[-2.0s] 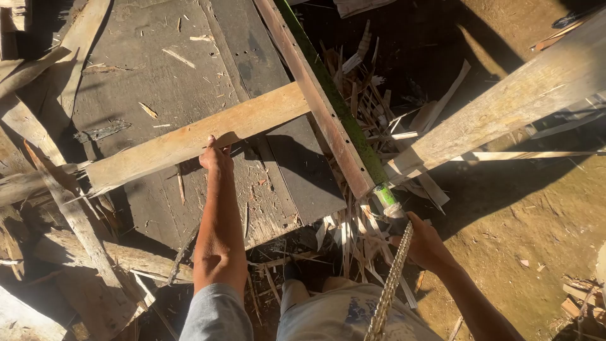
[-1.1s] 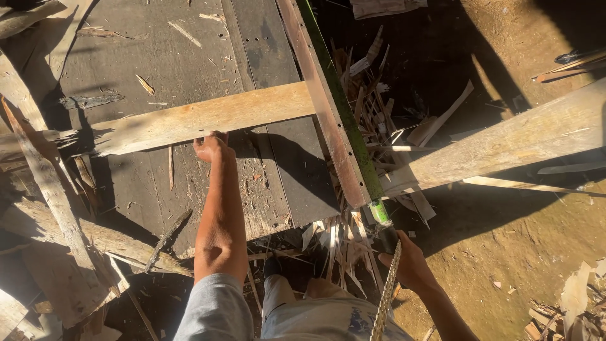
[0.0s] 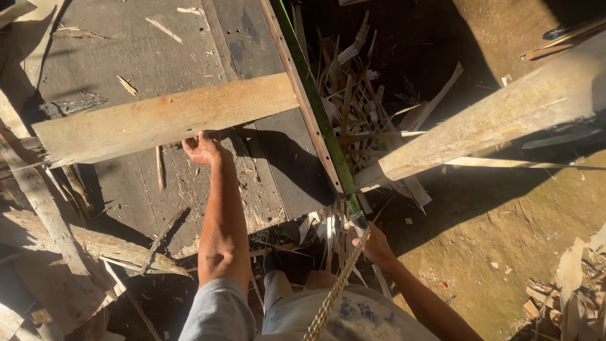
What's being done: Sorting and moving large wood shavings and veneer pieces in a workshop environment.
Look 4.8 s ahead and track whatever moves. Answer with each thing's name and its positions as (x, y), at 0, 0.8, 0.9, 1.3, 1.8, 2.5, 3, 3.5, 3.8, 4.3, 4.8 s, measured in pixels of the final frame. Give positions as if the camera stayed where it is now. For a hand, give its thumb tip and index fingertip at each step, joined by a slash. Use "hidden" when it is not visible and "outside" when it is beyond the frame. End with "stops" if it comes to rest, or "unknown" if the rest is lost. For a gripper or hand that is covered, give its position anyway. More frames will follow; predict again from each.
long narrow veneer strip: (170, 117) (161, 159) (175, 178) (190, 222) (244, 223) (271, 204) (250, 189) (272, 192) (231, 189) (203, 177) (194, 127)
green cutter blade lever with handle: (317, 109) (342, 122) (347, 135) (395, 183) (395, 183) (395, 183) (395, 183) (395, 183) (395, 183) (382, 157) (348, 96)
left hand: (203, 133)/(183, 135) (197, 167)/(184, 167) (203, 190)/(185, 186) (212, 241)/(196, 240) (262, 240)/(253, 232) (298, 231)/(290, 228) (280, 223)/(269, 211) (254, 207)/(241, 195) (249, 213)/(247, 214) (233, 178)/(232, 182) (221, 127)/(221, 131)
right hand: (358, 244)/(361, 231) (379, 241)/(382, 231) (386, 239)/(387, 232) (367, 234)/(359, 217) (362, 281)/(360, 278) (348, 287)/(352, 288) (341, 275)/(341, 256) (353, 253)/(346, 254) (360, 236)/(355, 220) (428, 256)/(406, 221) (391, 234)/(397, 202)

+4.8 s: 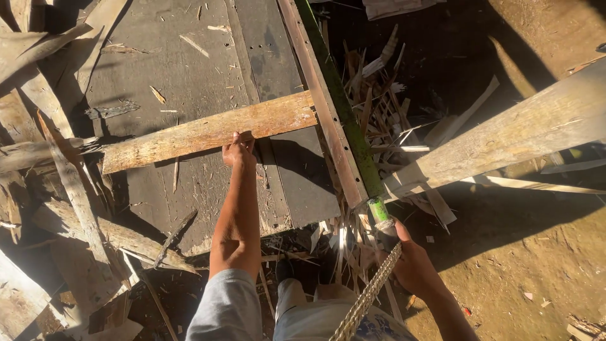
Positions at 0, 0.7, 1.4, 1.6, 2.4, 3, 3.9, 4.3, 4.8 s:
green cutter blade lever with handle: (335, 109) (328, 115) (329, 134) (331, 140) (340, 129) (365, 136) (370, 137) (367, 140) (368, 133)
left hand: (234, 133)/(234, 137) (240, 128)/(242, 136) (415, 243)/(422, 219) (432, 253)/(426, 237) (439, 254)/(400, 250) (461, 252)/(424, 244) (453, 248)/(431, 236) stops
right hand: (379, 251)/(390, 219) (369, 258)/(382, 222) (376, 260)/(380, 256) (377, 263)/(380, 259) (386, 261)/(378, 252) (394, 264)/(392, 253) (388, 269)/(388, 256) (391, 270)/(388, 261) (391, 268)/(392, 256)

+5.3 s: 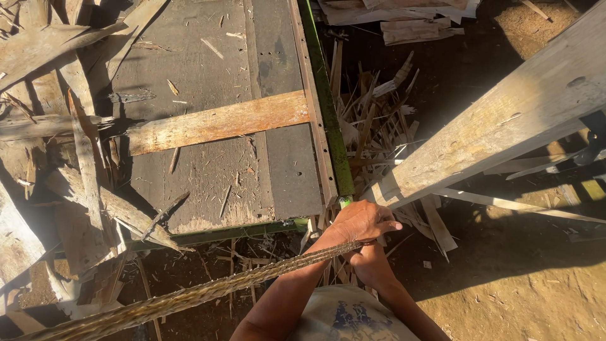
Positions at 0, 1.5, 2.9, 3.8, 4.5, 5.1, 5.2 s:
long narrow veneer strip: (220, 122) (220, 122) (205, 110) (214, 111) (227, 119) (197, 128) (192, 130)
green cutter blade lever with handle: (322, 109) (315, 118) stops
left hand: (400, 230)/(389, 225) (225, 147)/(229, 154) (237, 124)/(234, 125) (238, 125)/(233, 124) (246, 128)/(255, 127) (233, 136)/(226, 138) (227, 143)/(212, 144)
right hand: (344, 247)/(348, 242) (336, 253)/(351, 220) (328, 244)/(334, 232) (332, 248)/(344, 235) (336, 251)/(343, 242) (331, 242)/(338, 234) (330, 239)/(338, 228)

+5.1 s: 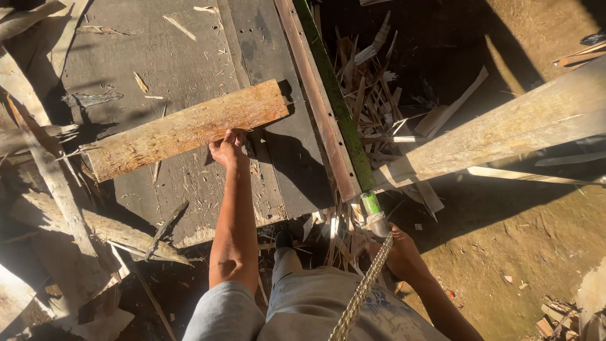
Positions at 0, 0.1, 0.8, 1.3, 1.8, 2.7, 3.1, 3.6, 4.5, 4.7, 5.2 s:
long narrow veneer strip: (187, 131) (184, 136) (264, 206) (298, 141) (301, 110) (277, 159) (293, 209) (82, 289) hidden hidden hidden
green cutter blade lever with handle: (328, 106) (332, 110) (358, 137) (356, 133) (343, 125) (345, 137) (342, 127) (343, 102) (373, 141) (378, 135) (372, 115)
left hand: (228, 132)/(220, 135) (225, 143)/(207, 145) (297, 255)/(293, 253) (306, 194)/(304, 185) (305, 159)/(282, 137) (286, 219)/(275, 208) (301, 273)/(298, 262) (139, 324)/(135, 310) (320, 278)/(316, 270) (300, 266)/(303, 261) (320, 260)/(318, 263)
right hand: (370, 246)/(373, 234) (371, 246)/(376, 231) (399, 257)/(395, 245) (399, 265)/(396, 251) (388, 254)/(389, 226) (377, 253)/(382, 243) (383, 255)/(388, 246) (399, 238)/(403, 231) (408, 240)/(404, 235) (424, 259)/(407, 245) (419, 253)/(390, 224)

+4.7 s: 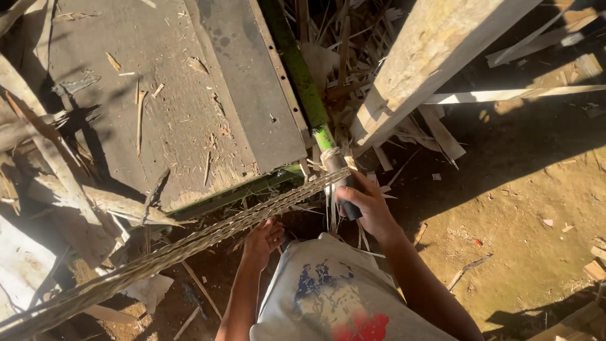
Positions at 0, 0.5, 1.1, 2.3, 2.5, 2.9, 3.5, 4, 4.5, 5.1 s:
green cutter blade lever with handle: (292, 71) (290, 53) (282, 27) (282, 27) (282, 27) (282, 27) (282, 27) (282, 27) (275, 65) (281, 74)
wide pale ragged veneer sheet: (320, 64) (320, 64) (320, 64) (317, 54) (319, 49) (339, 31) outside (182, 48) (241, 109) (252, 89)
left hand: (268, 221)/(275, 218) (281, 213)/(283, 216) (261, 110)/(242, 100) (271, 116)/(247, 103) (271, 115)/(247, 104) (273, 122)/(250, 112) (266, 126)/(244, 120) (186, 120)/(197, 115) (236, 155)/(237, 150) (252, 125)/(247, 122)
right hand: (343, 189)/(336, 181) (344, 185)/(330, 166) (330, 111)/(327, 115) (320, 89)/(329, 85) (325, 91)/(335, 87) (340, 72)/(349, 64) outside (274, 76)/(273, 74) (341, 216)/(341, 184) (326, 202)/(339, 178)

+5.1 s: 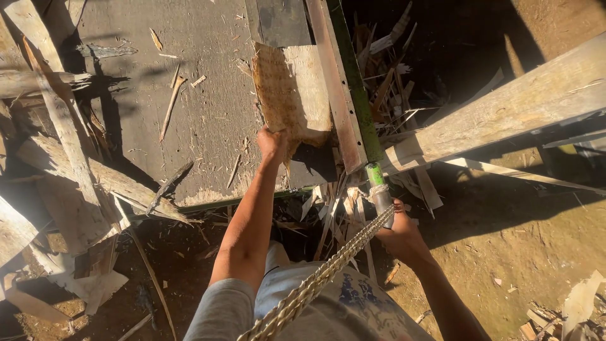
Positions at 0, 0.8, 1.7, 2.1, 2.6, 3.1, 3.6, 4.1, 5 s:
green cutter blade lever with handle: (343, 90) (344, 95) (350, 89) (338, 92) (345, 95) (336, 102) (344, 104) (341, 96) (333, 87)
wide pale ragged veneer sheet: (294, 93) (258, 89) (286, 79) (292, 96) (293, 95) (273, 88) (251, 118) (261, 100) (273, 84)
left hand: (286, 129)/(280, 124) (240, 133)/(226, 126) (246, 107)/(251, 97) (277, 120)/(269, 113) (277, 119)/(264, 109) (268, 122)/(263, 112) (220, 135)/(226, 140) (256, 119)/(250, 124) (266, 101)/(259, 103)
right hand: (374, 225)/(384, 203) (367, 223)/(374, 213) (378, 229)/(385, 204) (372, 229)/(376, 206) (379, 227)/(387, 206) (352, 229)/(362, 220) (368, 230)/(376, 213) (372, 222)/(378, 199) (353, 222)/(358, 221)

